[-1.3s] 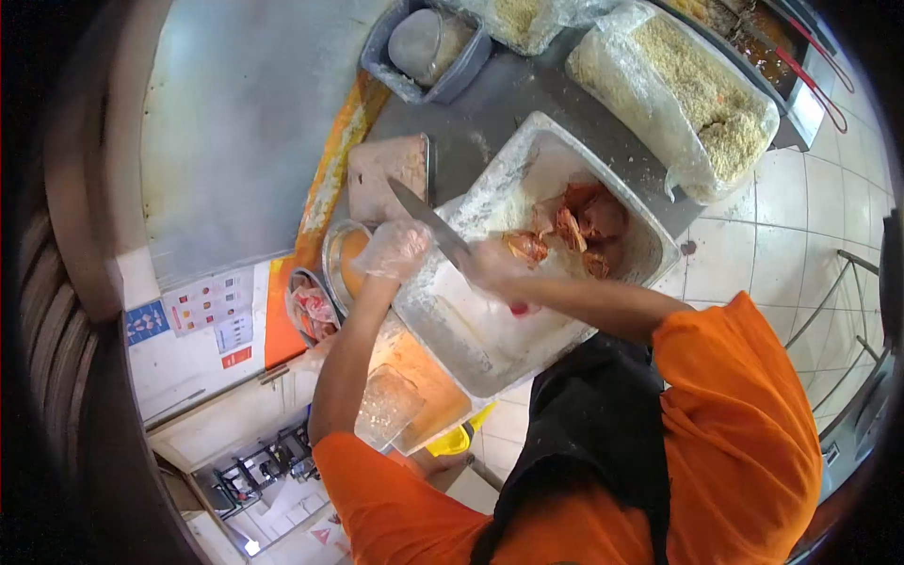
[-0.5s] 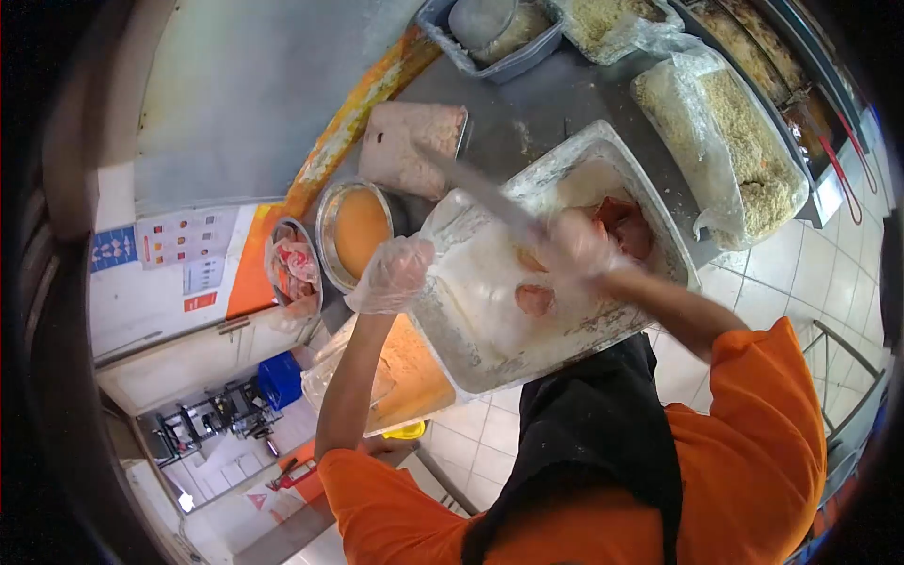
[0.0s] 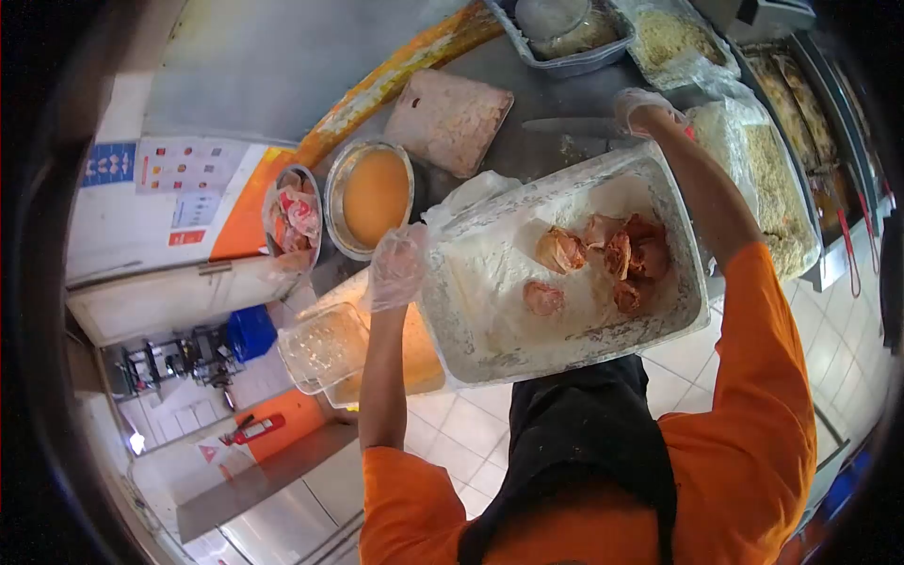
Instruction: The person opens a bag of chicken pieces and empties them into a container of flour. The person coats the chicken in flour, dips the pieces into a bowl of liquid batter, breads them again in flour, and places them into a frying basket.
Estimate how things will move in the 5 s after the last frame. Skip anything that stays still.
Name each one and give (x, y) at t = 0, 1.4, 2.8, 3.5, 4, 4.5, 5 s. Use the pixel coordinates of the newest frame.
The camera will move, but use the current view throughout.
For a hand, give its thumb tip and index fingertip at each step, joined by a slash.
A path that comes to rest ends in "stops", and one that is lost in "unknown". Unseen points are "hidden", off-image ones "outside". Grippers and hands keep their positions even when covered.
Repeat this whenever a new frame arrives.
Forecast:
clear plastic flour bag: (470, 195) (429, 282) (549, 217) (514, 237) (481, 203) (482, 135) (453, 190)
left hand: (416, 247)/(416, 240) (390, 368)/(406, 299) (520, 360)/(473, 274) (479, 292)/(492, 270) (453, 333)/(465, 322) (411, 392)/(421, 371) (524, 352)/(521, 339)
right hand: (614, 115)/(618, 110) (384, 330)/(385, 292) (623, 300)/(639, 265) (470, 259)/(478, 246) (395, 213)/(399, 196) (425, 134)/(432, 121) (417, 245)/(407, 221)

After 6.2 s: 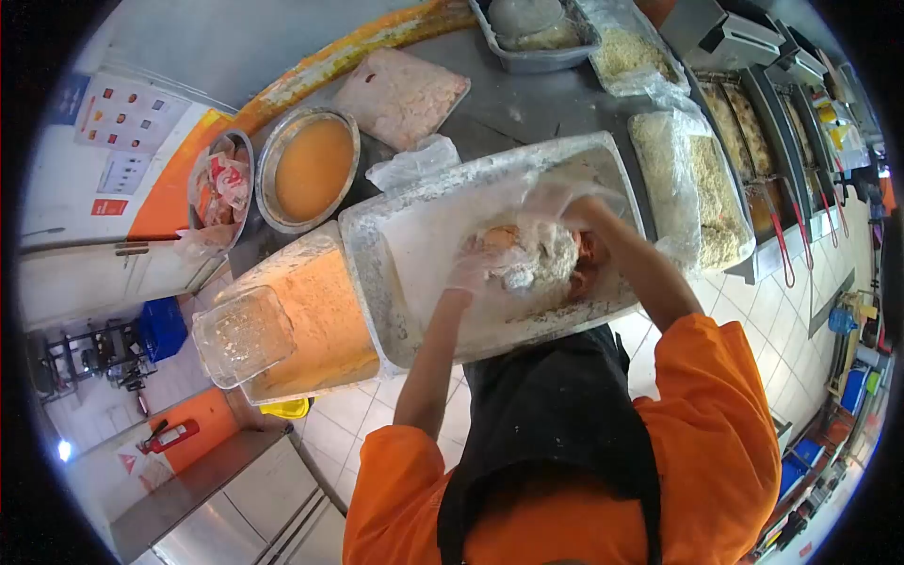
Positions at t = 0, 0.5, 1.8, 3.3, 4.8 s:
left hand: (496, 240)/(490, 232) (511, 225)/(510, 219) (479, 254)/(488, 249) (488, 267)/(495, 272) (482, 259)/(480, 243)
right hand: (526, 210)/(533, 204) (528, 238)/(532, 247) (544, 236)/(545, 229) (524, 249)/(515, 232) (537, 220)/(529, 216)

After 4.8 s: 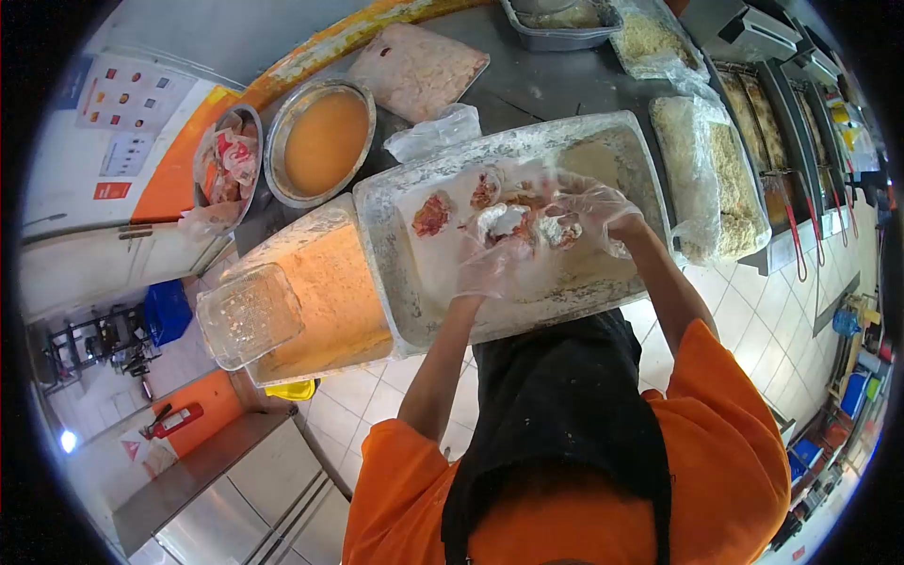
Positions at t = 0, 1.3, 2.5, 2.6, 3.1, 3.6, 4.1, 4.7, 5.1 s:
left hand: (505, 233)/(503, 218) (444, 180)/(464, 190) (446, 208)/(442, 204) (438, 226)/(425, 231) (461, 192)/(473, 199) (453, 187)/(474, 194) (467, 238)/(469, 233) (443, 190)/(450, 194) (447, 246)/(447, 233)
right hand: (563, 196)/(554, 192) (529, 192)/(518, 187) (511, 196)/(499, 184) (540, 192)/(534, 183) (515, 211)/(504, 206) (499, 191)/(487, 181) (526, 251)/(511, 227) (517, 181)/(506, 173) (561, 188)/(548, 177)

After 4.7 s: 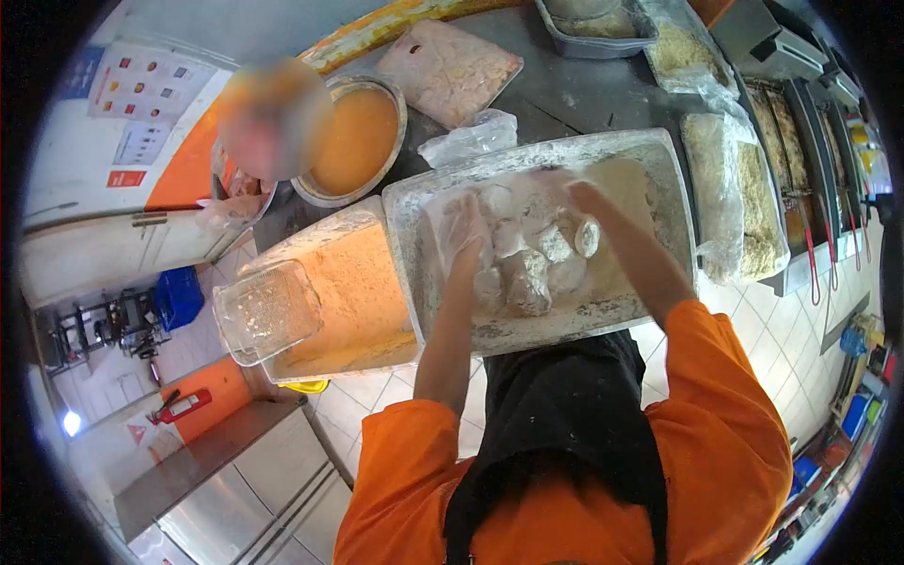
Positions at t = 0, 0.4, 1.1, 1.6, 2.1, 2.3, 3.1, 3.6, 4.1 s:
rectangular wire basket: (267, 312) (267, 312) (267, 312) (267, 312) (267, 312) (267, 312) (267, 312) (266, 309) (317, 325)
left hand: (475, 197)/(480, 201) (476, 254)/(476, 240) (504, 261)/(498, 241) (596, 201)/(592, 201) (570, 182)/(558, 168) (575, 184)/(564, 168) (298, 320)/(306, 293) (225, 338)/(226, 338) (271, 376)/(268, 377)
right hand: (547, 190)/(536, 182) (593, 202)/(580, 189) (584, 217)/(575, 207) (596, 212)/(577, 218) (598, 231)/(590, 222) (590, 259)/(591, 253) (612, 223)/(601, 205) (587, 247)/(589, 233) (561, 254)/(566, 243)

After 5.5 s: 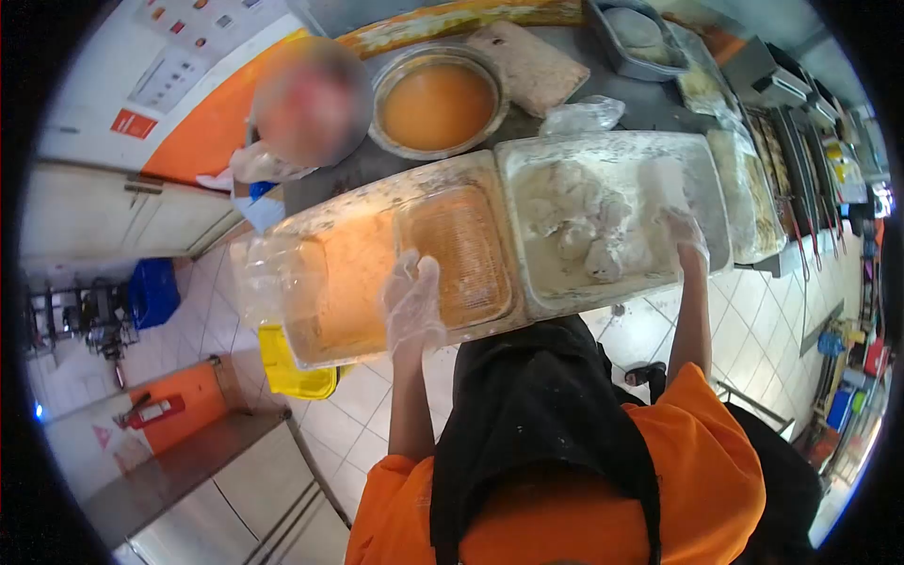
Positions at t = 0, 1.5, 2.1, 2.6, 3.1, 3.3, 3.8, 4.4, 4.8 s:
left hand: (427, 269)/(425, 266) (573, 185)/(554, 187) (582, 196)/(574, 192) (604, 188)/(593, 187) (452, 92)/(445, 106) (477, 95)/(463, 99) (556, 177)/(552, 177) (593, 205)/(581, 209) (550, 159)/(536, 161)
right hand: (666, 215)/(665, 207) (648, 187)/(638, 189) (639, 183)/(628, 170) (620, 174)/(620, 170) (477, 92)/(476, 93) (500, 91)/(496, 91) (589, 184)/(584, 177) (617, 185)/(615, 181) (575, 137)/(578, 141)

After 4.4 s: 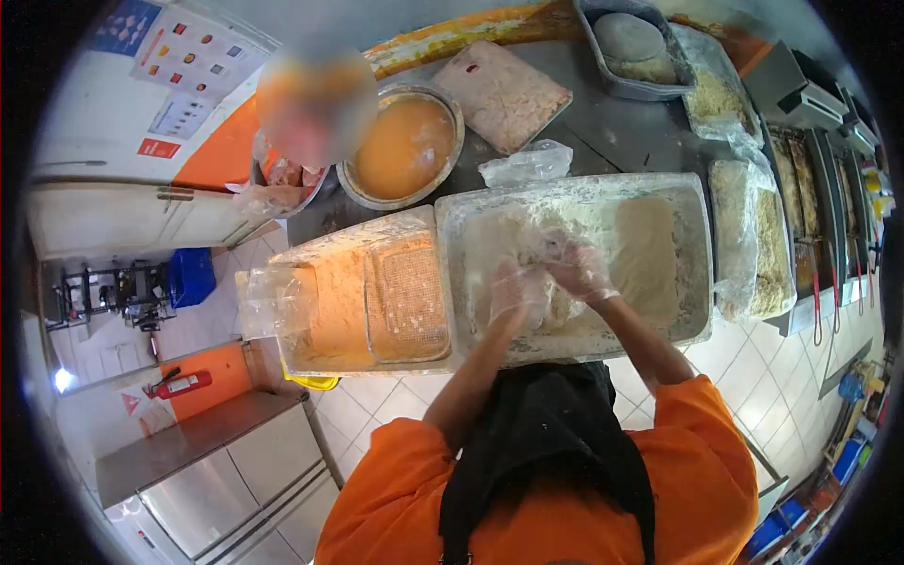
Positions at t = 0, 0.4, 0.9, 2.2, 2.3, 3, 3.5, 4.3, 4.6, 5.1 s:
left hand: (530, 265)/(521, 266) (461, 231)/(449, 231) (399, 192)/(395, 175) (525, 299)/(514, 292) (522, 285)/(514, 276) (435, 221)/(437, 219) (382, 165)/(379, 165) (555, 308)/(547, 296) (545, 306)/(529, 291) (534, 287)/(529, 277)
right hand: (552, 249)/(558, 240) (477, 212)/(491, 210) (429, 182)/(428, 182) (603, 260)/(604, 251) (600, 258)/(603, 247) (472, 211)/(475, 193) (408, 145)/(412, 143) (600, 250)/(598, 242) (632, 250)/(634, 248) (653, 247)/(641, 241)

